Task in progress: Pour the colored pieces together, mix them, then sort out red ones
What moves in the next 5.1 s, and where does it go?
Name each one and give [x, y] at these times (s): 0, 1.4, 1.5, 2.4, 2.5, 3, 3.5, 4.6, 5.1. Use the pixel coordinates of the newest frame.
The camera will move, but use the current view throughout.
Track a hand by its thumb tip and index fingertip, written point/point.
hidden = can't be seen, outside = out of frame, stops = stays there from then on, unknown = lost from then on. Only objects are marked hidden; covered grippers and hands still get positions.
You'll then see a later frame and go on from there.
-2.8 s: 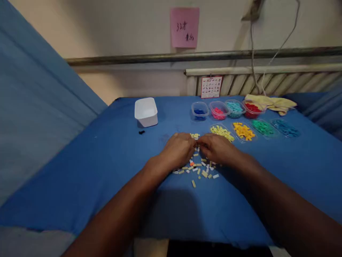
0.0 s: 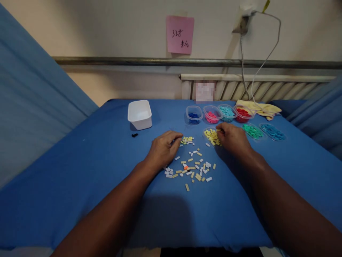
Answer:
small bunch of pale yellow pieces: [187, 141] [187, 141] [187, 141] [187, 148] [188, 148] [189, 148] [189, 148] [191, 146] [214, 132]
left hand: [180, 139]/[184, 137] [173, 137]/[176, 134] [172, 137]/[176, 134] [183, 148]/[188, 143] [185, 150]/[190, 143] [182, 151]/[187, 149] [182, 152]/[184, 152] [192, 148]/[191, 147] [175, 139]/[179, 135]
right hand: [219, 132]/[216, 128] [201, 137]/[196, 134] [195, 140]/[187, 138] [201, 151]/[198, 152] [200, 154]/[197, 157] [202, 153]/[200, 155] [197, 153]/[194, 155] [194, 150]/[193, 152] [217, 133]/[215, 132]

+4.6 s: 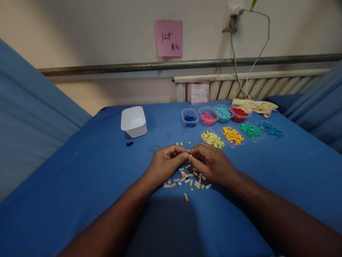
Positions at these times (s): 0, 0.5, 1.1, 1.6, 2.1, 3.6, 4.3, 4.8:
small bunch of pale yellow pieces: [189, 153] [212, 135] hidden hidden hidden hidden hidden hidden
left hand: [190, 155]/[189, 154] [172, 146]/[176, 141] [177, 152]/[179, 152] [176, 154]/[177, 155] [166, 143]/[168, 140] [176, 149]/[180, 148] [168, 143]/[171, 141] [168, 143]/[172, 140]
right hand: [191, 158]/[190, 159] [215, 136]/[212, 135] [192, 156]/[185, 153] [195, 150]/[194, 148] unknown

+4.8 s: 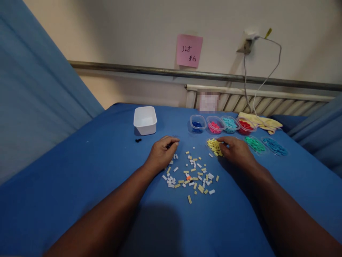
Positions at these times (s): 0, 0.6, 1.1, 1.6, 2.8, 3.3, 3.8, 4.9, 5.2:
left hand: [177, 144]/[180, 141] [176, 142]/[179, 140] [184, 140]/[190, 140] [176, 138]/[187, 138] [191, 145]/[197, 147] [181, 157]/[185, 151] [206, 186]/[202, 166] [223, 155]/[213, 135] [209, 201]/[197, 162]
right hand: [221, 145]/[216, 141] [205, 154]/[201, 147] [192, 165]/[190, 149] [197, 151]/[186, 148] [210, 143]/[189, 153] [210, 156]/[191, 155] [235, 151]/[232, 145] [238, 150]/[239, 141] [224, 167]/[219, 161]

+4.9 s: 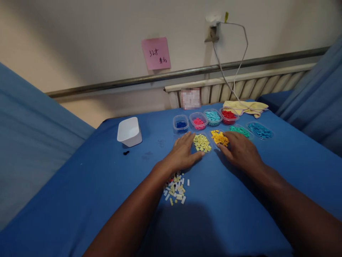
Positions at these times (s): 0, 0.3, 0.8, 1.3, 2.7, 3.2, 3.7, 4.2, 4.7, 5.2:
pile of white and beige pieces: [176, 188] [178, 186] [175, 174] [173, 164] [175, 168] stops
left hand: [204, 154]/[195, 135] [189, 203]/[180, 166] [190, 170]/[189, 165] [192, 185]/[190, 164] [171, 179]/[174, 181] [164, 170]/[165, 164] [158, 167]/[158, 164] [152, 160]/[153, 167] [161, 170]/[167, 167] [166, 165]/[170, 163]
right hand: [219, 145]/[221, 136] [203, 167]/[199, 161] [206, 165]/[203, 167] [206, 165]/[203, 167] [207, 166]/[204, 168] stops

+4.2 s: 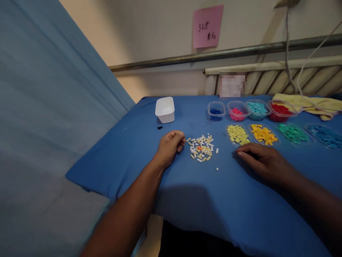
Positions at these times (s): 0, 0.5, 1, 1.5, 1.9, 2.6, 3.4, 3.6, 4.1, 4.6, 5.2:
tiny white piece: [217, 169] [217, 169] [217, 169] [217, 169] [217, 169] [217, 169] [217, 169] [217, 169] [217, 169] [217, 169] [217, 160]
left hand: [185, 133]/[184, 140] [190, 146]/[195, 144] [194, 143]/[198, 142] [192, 140]/[194, 141] [184, 129]/[187, 137] [177, 155]/[175, 159] [195, 153]/[190, 128] [192, 153]/[188, 128] [194, 153]/[189, 128] [191, 146]/[193, 130] [177, 138]/[177, 138]
right hand: [239, 155]/[235, 155] [239, 156]/[235, 155] [238, 155]/[233, 155] [238, 155]/[234, 156] [237, 155]/[233, 155] [216, 154]/[214, 152] [216, 152]/[222, 127] [218, 148]/[223, 125] [222, 151]/[227, 128] [220, 157]/[214, 147] [217, 172]/[220, 176]

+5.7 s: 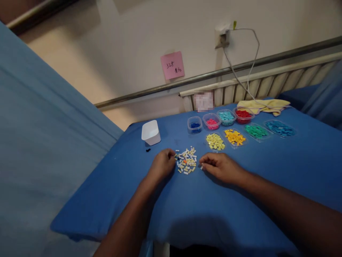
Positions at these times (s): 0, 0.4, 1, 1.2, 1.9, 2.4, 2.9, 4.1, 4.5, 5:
tiny white piece: [200, 163] [204, 149] [203, 151] [203, 150] [203, 151] [203, 152] hidden hidden hidden hidden
left hand: [174, 158]/[177, 156] [205, 150]/[200, 146] [205, 151]/[200, 149] [204, 151]/[199, 149] [204, 153]/[200, 150] [204, 154]/[203, 149] [179, 145]/[178, 147] [184, 157]/[186, 156] [195, 155]/[194, 154] [197, 155]/[196, 154]
right hand: [202, 165]/[199, 165] [204, 149]/[205, 150] [203, 151]/[203, 152] [203, 151]/[204, 152] [204, 153]/[203, 151] [203, 153]/[202, 155] [203, 159]/[199, 159] [194, 165]/[194, 167] [195, 156]/[196, 157] [198, 155]/[197, 157]

